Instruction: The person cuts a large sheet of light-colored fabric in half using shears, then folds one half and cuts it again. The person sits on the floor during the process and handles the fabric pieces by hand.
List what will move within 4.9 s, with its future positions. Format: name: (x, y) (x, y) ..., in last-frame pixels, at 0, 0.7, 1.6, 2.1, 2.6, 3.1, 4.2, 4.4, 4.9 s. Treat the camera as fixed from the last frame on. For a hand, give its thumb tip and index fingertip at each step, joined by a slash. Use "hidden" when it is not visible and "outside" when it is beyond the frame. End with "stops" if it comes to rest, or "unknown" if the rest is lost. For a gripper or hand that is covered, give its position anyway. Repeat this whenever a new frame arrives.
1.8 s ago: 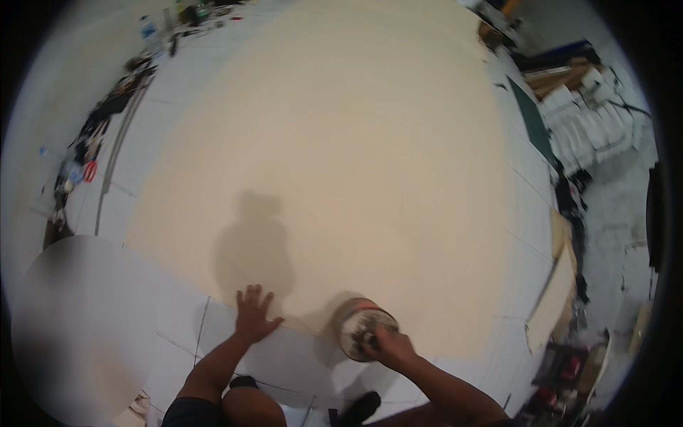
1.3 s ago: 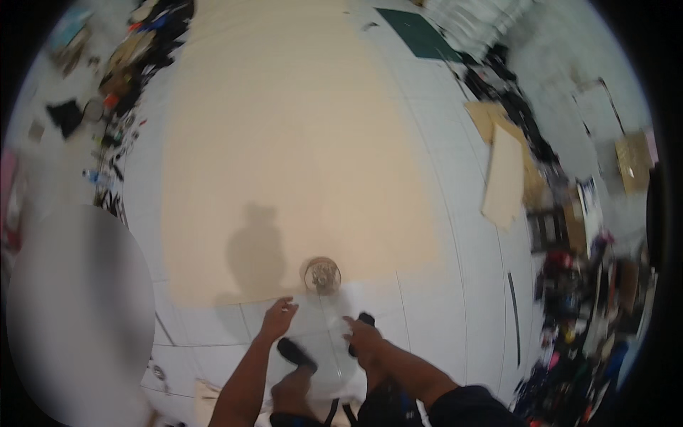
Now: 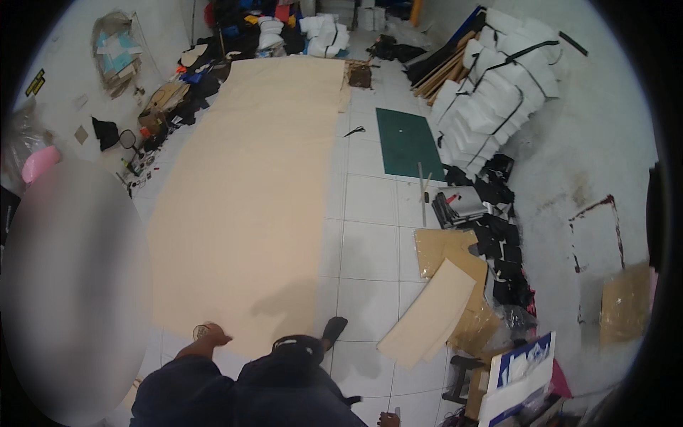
left hand: (229, 336)/(219, 333) (319, 240)/(311, 251) (337, 124)/(335, 132) (331, 151)/(326, 159) (323, 155)/(318, 162) unknown
right hand: (377, 406)/(380, 406) (467, 257)/(469, 258) (356, 95)/(355, 95) (303, 120)/(298, 117) (286, 124)/(281, 120) unknown

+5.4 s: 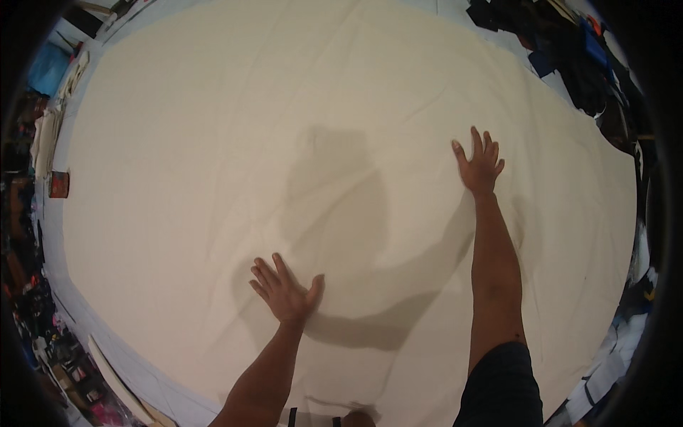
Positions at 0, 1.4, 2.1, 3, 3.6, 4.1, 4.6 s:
black tailor's shears: outside outside outside outside outside (326, 417) (324, 417)
large cream fabric sheet: (416, 213) (416, 213) (416, 213) (416, 213) (394, 409) (406, 412) (409, 410)
left hand: (317, 279)/(274, 257) (301, 415)/(295, 408) outside/(312, 423) (322, 420)/(322, 416) outside/(320, 426) stops
right hand: (455, 148)/(478, 132) (382, 381)/(407, 375) outside outside outside outside outside

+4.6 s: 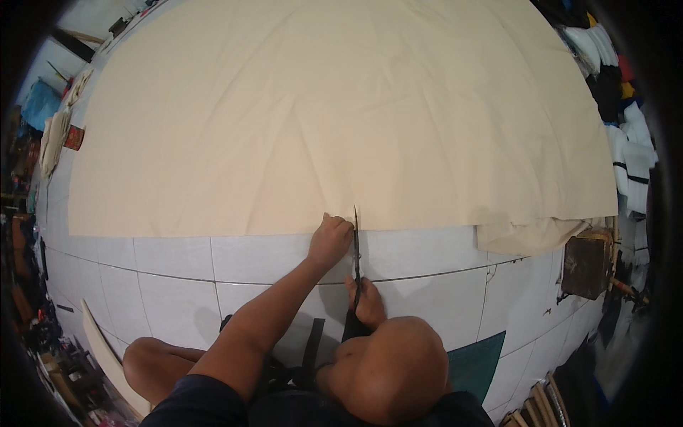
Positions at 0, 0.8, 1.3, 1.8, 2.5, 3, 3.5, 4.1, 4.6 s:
black tailor's shears: (356, 258) (357, 250) (355, 229) (355, 211) (354, 198) (353, 186) (352, 177) (349, 155) (349, 132)
large cream fabric sheet: (422, 107) (419, 98) (419, 98) (420, 96) (420, 85) (425, 93) stops
left hand: (350, 231)/(349, 230) (349, 232)/(347, 230) (343, 238)/(346, 230) (344, 235)/(343, 230) (345, 238)/(342, 233) (359, 262)/(351, 232) (363, 263)/(351, 230) stops
right hand: (347, 279)/(353, 293) (347, 270)/(354, 284) (346, 248)/(352, 267) (346, 226)/(353, 247) (345, 210)/(350, 230) (347, 197)/(350, 219) (343, 190)/(352, 209) (341, 164)/(347, 186) (341, 140)/(347, 162)

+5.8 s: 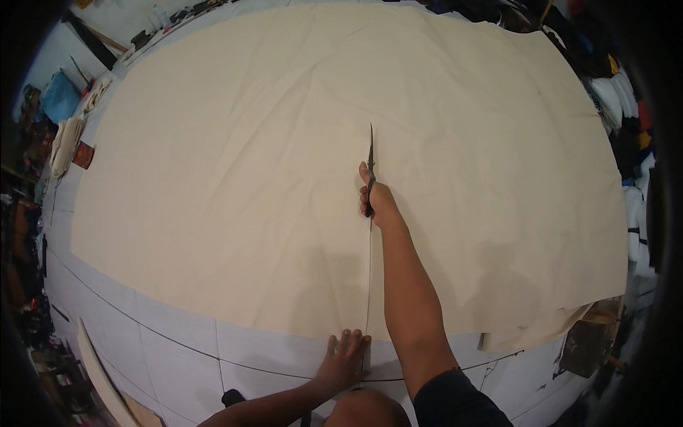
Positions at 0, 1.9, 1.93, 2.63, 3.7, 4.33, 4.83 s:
black tailor's shears: (370, 168) (370, 144) (369, 145) (371, 122) (369, 77) (368, 68) (366, 61)
left hand: (366, 367)/(365, 338) (372, 203)/(355, 176) (371, 203)/(354, 177) (372, 218)/(353, 192) stops
right hand: (360, 170)/(363, 194) (360, 154)/(366, 173) (359, 155)/(366, 174) (362, 129)/(366, 147) (363, 82)/(369, 98) (360, 68)/(366, 85) (357, 63)/(364, 78)

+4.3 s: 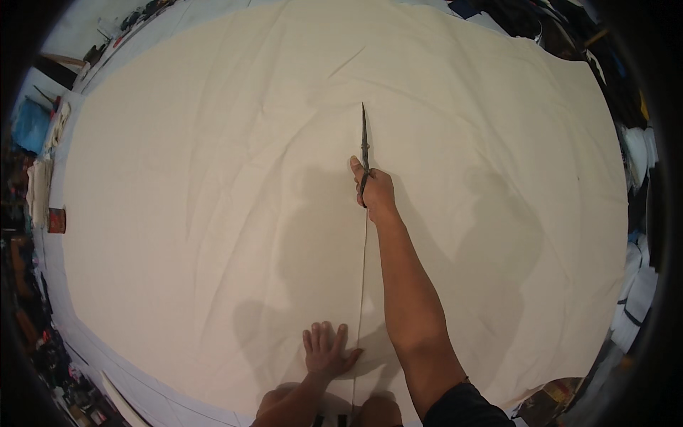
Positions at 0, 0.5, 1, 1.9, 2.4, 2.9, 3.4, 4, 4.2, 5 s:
black tailor's shears: (365, 153) (363, 134) (361, 131) (366, 89) (365, 73) (366, 59) (365, 47) (362, 37) (362, 25) (363, 21)
left hand: (359, 351)/(343, 328) (358, 353)/(343, 329) (342, 164)/(324, 139) unknown
right hand: (353, 157)/(360, 182) (349, 139)/(358, 164) (348, 142)/(356, 167) (356, 96)/(361, 125) (355, 77)/(363, 101) (355, 60)/(361, 84) (352, 46)/(361, 67) (351, 33)/(358, 52) (352, 21)/(359, 40) (352, 17)/(360, 33)

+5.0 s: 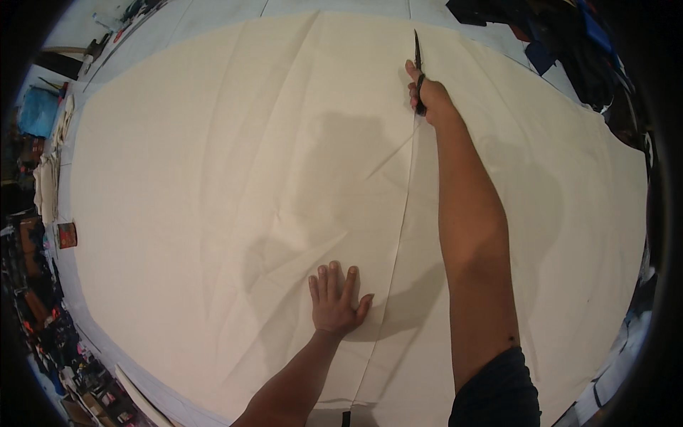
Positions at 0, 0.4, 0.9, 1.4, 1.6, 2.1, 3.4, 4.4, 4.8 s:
black tailor's shears: (419, 70) (417, 56) (422, 44) (465, 361) (431, 393) outside hidden outside hidden
large cream fabric sheet: (528, 235) (528, 235) (528, 235) (528, 235) (528, 235) (528, 235) (528, 235) (526, 401) hidden
left hand: (369, 298)/(353, 270) (370, 299)/(355, 272) (371, 299)/(355, 272) (370, 294)/(354, 267) (371, 290)/(353, 263) (359, 309)/(339, 276) outside outside outside
right hand: (405, 62)/(411, 85) (406, 54)/(415, 74) (408, 46)/(412, 68) (443, 351)/(457, 349) (417, 381)/(436, 381) (413, 375)/(436, 377) outside outside unknown

